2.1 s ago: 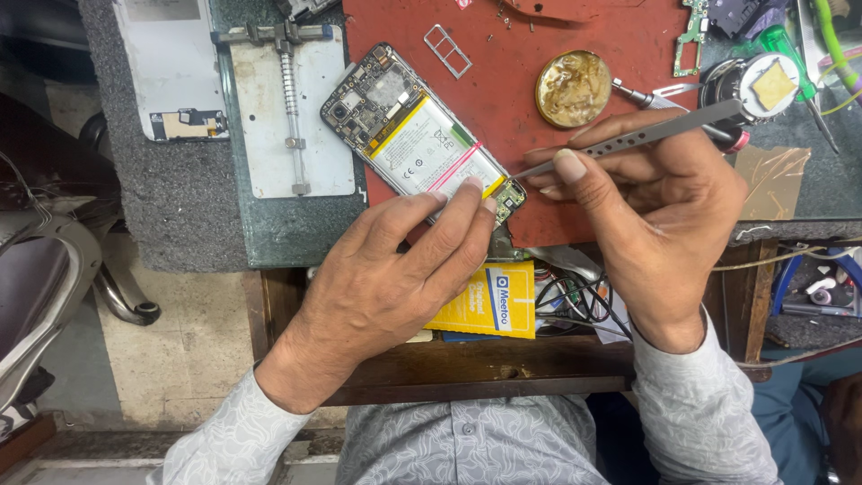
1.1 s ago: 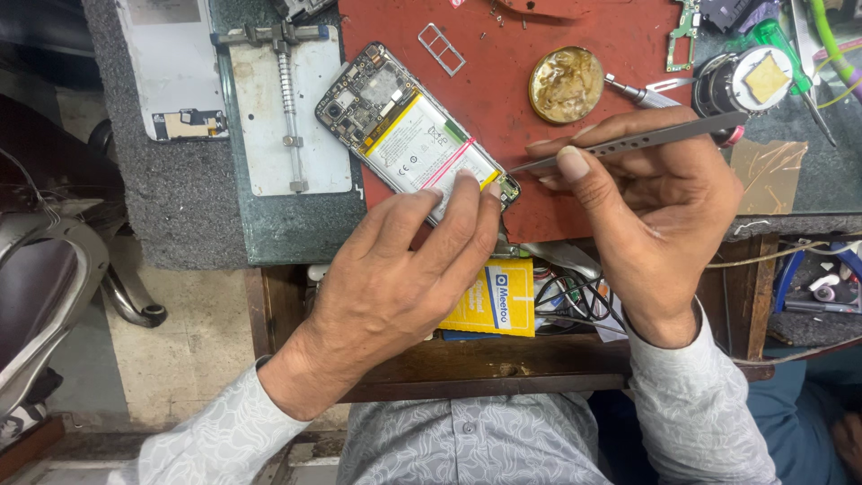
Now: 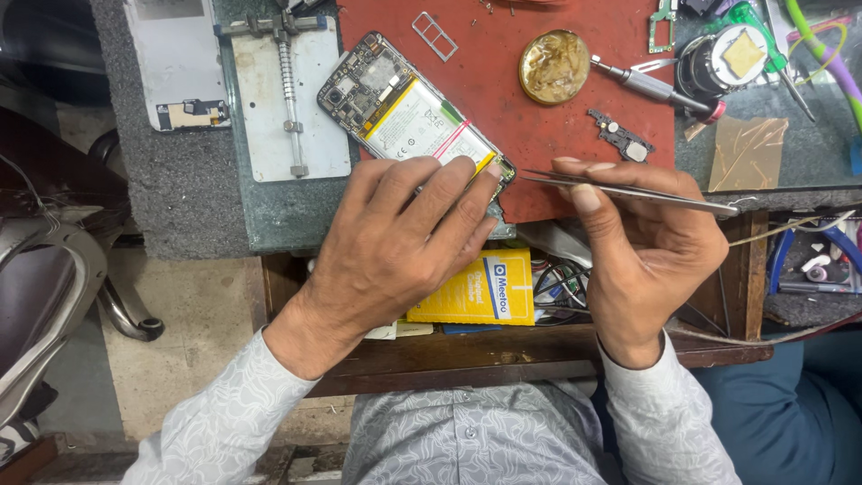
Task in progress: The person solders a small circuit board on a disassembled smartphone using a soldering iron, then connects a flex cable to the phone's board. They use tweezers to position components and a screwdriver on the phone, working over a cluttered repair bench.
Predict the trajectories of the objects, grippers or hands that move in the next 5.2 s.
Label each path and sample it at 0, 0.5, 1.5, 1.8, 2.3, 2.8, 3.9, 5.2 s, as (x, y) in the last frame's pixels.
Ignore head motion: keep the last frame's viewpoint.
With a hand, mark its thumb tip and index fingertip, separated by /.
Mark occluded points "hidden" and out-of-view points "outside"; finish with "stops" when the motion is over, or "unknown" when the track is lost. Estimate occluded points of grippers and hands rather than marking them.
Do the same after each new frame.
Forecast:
perforated metal tweezers: (630, 194) (644, 190) (610, 201) (608, 209) (822, 146) (820, 98) (825, 106) (825, 106)
left hand: (490, 225)/(491, 167) (486, 228)/(495, 164) (475, 215)/(469, 198) (481, 218)/(493, 174) (484, 221)/(493, 171) (483, 223)/(491, 174) (486, 230)/(493, 174) (481, 236)/(481, 180)
right hand: (581, 185)/(600, 177) (603, 188)/(608, 178) (585, 199)/(568, 189) (588, 197)/(567, 193) (799, 182)/(800, 149) (803, 141)/(822, 102) (517, 144)/(514, 131) (519, 164)/(525, 168)

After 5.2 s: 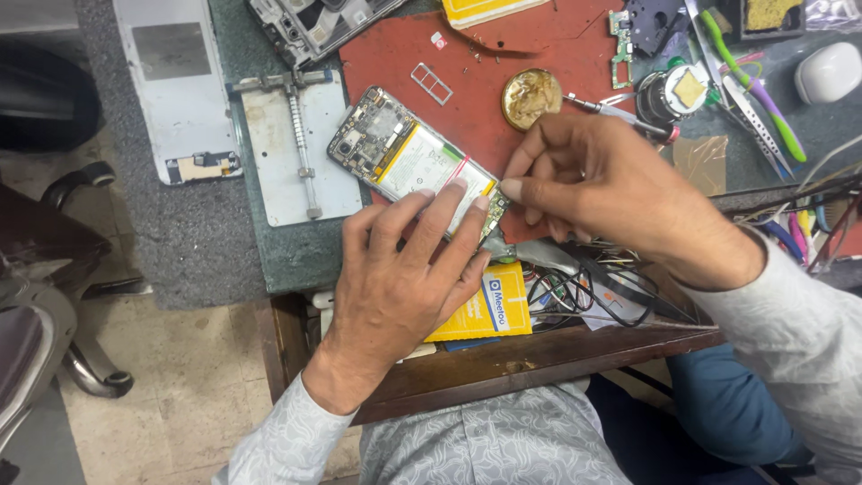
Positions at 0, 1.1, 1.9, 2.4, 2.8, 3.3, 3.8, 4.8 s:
left hand: (481, 256)/(479, 206) (485, 257)/(482, 206) (486, 263)/(493, 206) (487, 261)/(488, 208) (486, 248)/(493, 198) (464, 263)/(388, 130) (480, 264)/(379, 130) (450, 241)/(391, 132)
right hand: (512, 189)/(516, 192) (506, 188)/(519, 196) (597, 180)/(607, 161) (597, 182)/(609, 155) (567, 204)/(564, 185) (531, 197)/(527, 183) (508, 189)/(513, 190) (535, 179)/(538, 174)

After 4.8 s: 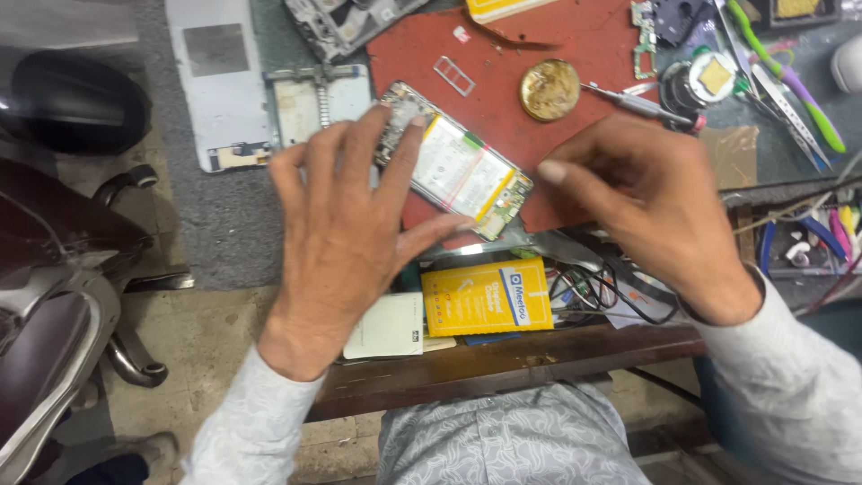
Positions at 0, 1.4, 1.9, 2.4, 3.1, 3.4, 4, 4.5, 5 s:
black charging cable: hidden (585, 244) (552, 225) (541, 222) (536, 222) (534, 223) (531, 227) (539, 229) (540, 227)
left hand: (471, 231)/(415, 123) (493, 260)/(472, 187) (493, 257)/(488, 207) (492, 247)/(491, 207) (496, 246)/(493, 206) (494, 245)/(492, 208) (493, 244)/(494, 205) (489, 244)/(492, 210) (484, 251)/(495, 211)
right hand: (556, 170)/(559, 165) (615, 267)/(608, 231) (569, 238)/(576, 221) (565, 236)/(572, 221) (559, 239)/(569, 224) (556, 242)/(566, 227) (548, 245)/(555, 231) (540, 212)/(541, 194) (527, 213)/(530, 194)

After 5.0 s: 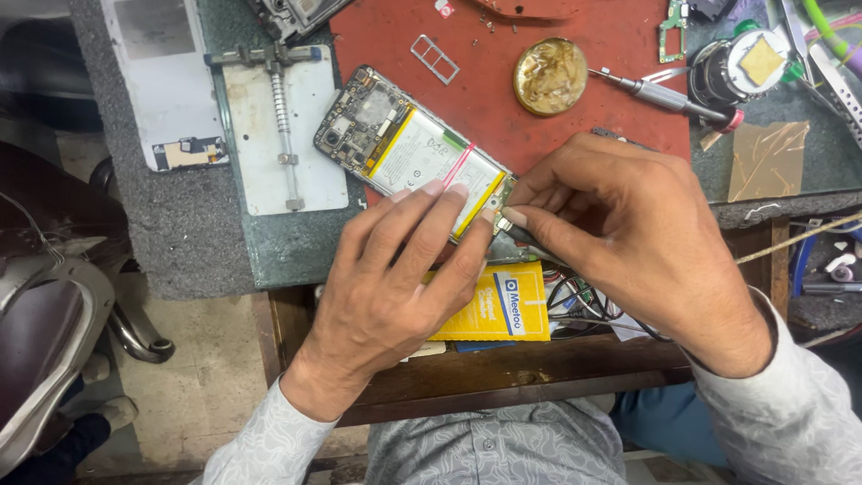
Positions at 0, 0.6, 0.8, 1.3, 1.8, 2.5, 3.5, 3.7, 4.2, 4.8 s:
right hand: (521, 220)/(525, 198) (515, 207)/(527, 195) (523, 208)/(528, 199) (525, 207)/(527, 199) (517, 198)/(529, 192) (519, 192)/(532, 193) (512, 188)/(532, 173) (514, 189)/(524, 172) (511, 193)/(527, 180) (517, 198)/(530, 180)

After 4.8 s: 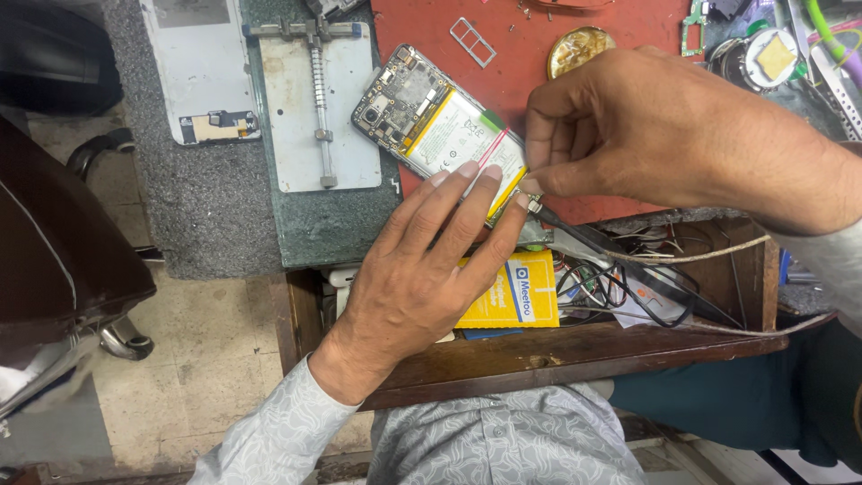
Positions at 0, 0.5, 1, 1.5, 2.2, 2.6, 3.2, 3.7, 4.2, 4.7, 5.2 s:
left hand: (489, 245)/(518, 198) (488, 243)/(517, 196) (488, 244)/(517, 200) (487, 245)/(515, 198) (491, 240)/(516, 201) (493, 239)/(513, 200) (496, 238)/(518, 199) (488, 242)/(505, 203) (480, 264)/(515, 206) (468, 261)/(509, 207) (443, 256)/(449, 222)
right hand: (539, 184)/(551, 167) (536, 181)/(552, 172) (538, 185)/(552, 167) (574, 162)/(584, 144) (570, 219)/(533, 183) (571, 221)/(534, 182) (592, 194)/(571, 166) (611, 223)/(609, 199) (591, 228)/(593, 202) (724, 161)/(745, 131) (666, 160)/(669, 123)

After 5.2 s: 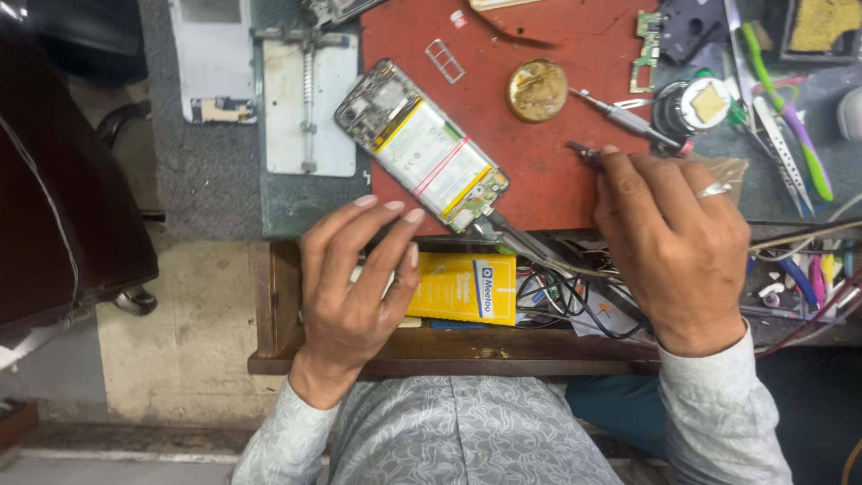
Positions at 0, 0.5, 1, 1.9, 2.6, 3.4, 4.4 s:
black speaker module: (593, 155) (585, 180) (479, 204) (483, 201) (487, 195) stops
silver precision screwdriver: (630, 121) (630, 121) (630, 121) (630, 121) (630, 121) (612, 119) (594, 192)
left hand: (408, 245)/(412, 215) (428, 251)/(432, 218) (431, 256)/(439, 224) (444, 256)/(458, 221) (454, 252)/(451, 252) (444, 253)/(452, 241) (476, 246)/(479, 214)
right hand: (611, 183)/(612, 150) (592, 204)/(617, 127) (491, 226)/(505, 168) (488, 220)/(498, 158) (519, 220)/(504, 174) (626, 141)/(623, 117) (608, 201)/(609, 183)

